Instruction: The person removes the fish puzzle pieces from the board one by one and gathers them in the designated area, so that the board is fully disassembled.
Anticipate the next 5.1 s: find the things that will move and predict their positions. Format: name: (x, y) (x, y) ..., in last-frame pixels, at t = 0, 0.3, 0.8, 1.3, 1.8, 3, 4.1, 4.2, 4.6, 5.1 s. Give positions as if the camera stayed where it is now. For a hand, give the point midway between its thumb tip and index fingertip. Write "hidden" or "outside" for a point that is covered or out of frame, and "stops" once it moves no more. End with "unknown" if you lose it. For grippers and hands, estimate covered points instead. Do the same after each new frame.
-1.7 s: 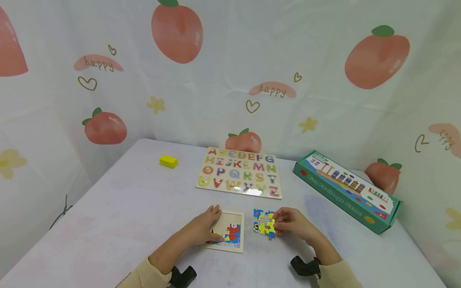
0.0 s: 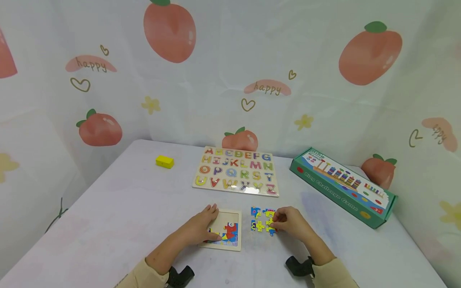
red fish-tail jigsaw piece: (231, 230) (231, 230) (231, 230) (231, 230) (231, 230) (231, 229) (233, 225) (234, 225) (247, 223) (264, 226)
right hand: (270, 227) (270, 227) (270, 228) (270, 229) (262, 225) (232, 231) (233, 222) (235, 222) (247, 222) (264, 224)

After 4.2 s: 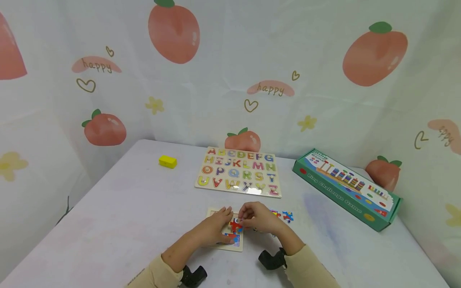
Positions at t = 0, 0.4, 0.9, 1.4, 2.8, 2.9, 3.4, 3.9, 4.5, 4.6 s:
red fish-tail jigsaw piece: (236, 225) (249, 224) (266, 227) (279, 229) (287, 230) stops
right hand: (237, 222) (249, 223) (266, 225) (279, 226) (289, 230) (289, 230) (289, 229) (290, 229) (277, 225) (273, 224)

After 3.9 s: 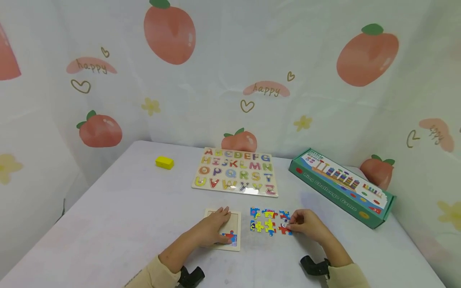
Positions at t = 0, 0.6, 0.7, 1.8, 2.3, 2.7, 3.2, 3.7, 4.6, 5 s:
blue corner jigsaw piece with yellow patch: hidden (208, 237) (208, 237) (208, 236) (208, 236) (209, 234) (214, 236) (240, 239) (255, 243) (255, 242)
left hand: (230, 230) (213, 229) (211, 230) (208, 231) stops
right hand: (287, 228) (274, 224) (270, 223) (206, 237) (205, 237) (206, 236) (211, 231) (237, 235) (253, 240) (252, 241)

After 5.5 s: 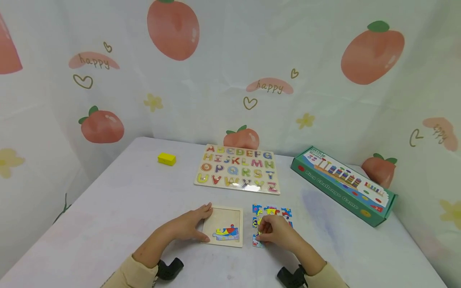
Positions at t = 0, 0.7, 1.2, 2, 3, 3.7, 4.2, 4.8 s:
blue and yellow edge jigsaw piece: (222, 234) (222, 234) (222, 234) (222, 234) (255, 232) (274, 239) stops
right hand: (255, 238) (241, 227) (221, 234) (222, 236) (256, 231) (274, 239) (273, 240) (273, 243)

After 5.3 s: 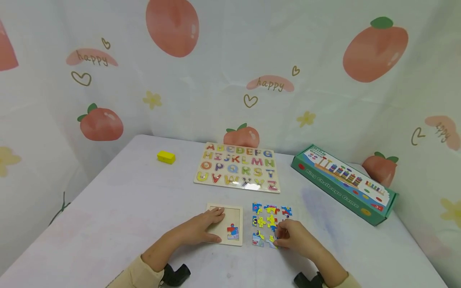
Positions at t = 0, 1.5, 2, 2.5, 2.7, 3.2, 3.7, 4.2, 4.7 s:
blue and red corner jigsaw piece: (233, 232) (233, 232) (233, 233) (232, 233) (231, 233) (239, 234) (272, 239) (286, 243) (292, 244)
right hand: (273, 244) (231, 232) (230, 235) (230, 234) (229, 233) (236, 231) (269, 235) (284, 237) (291, 241)

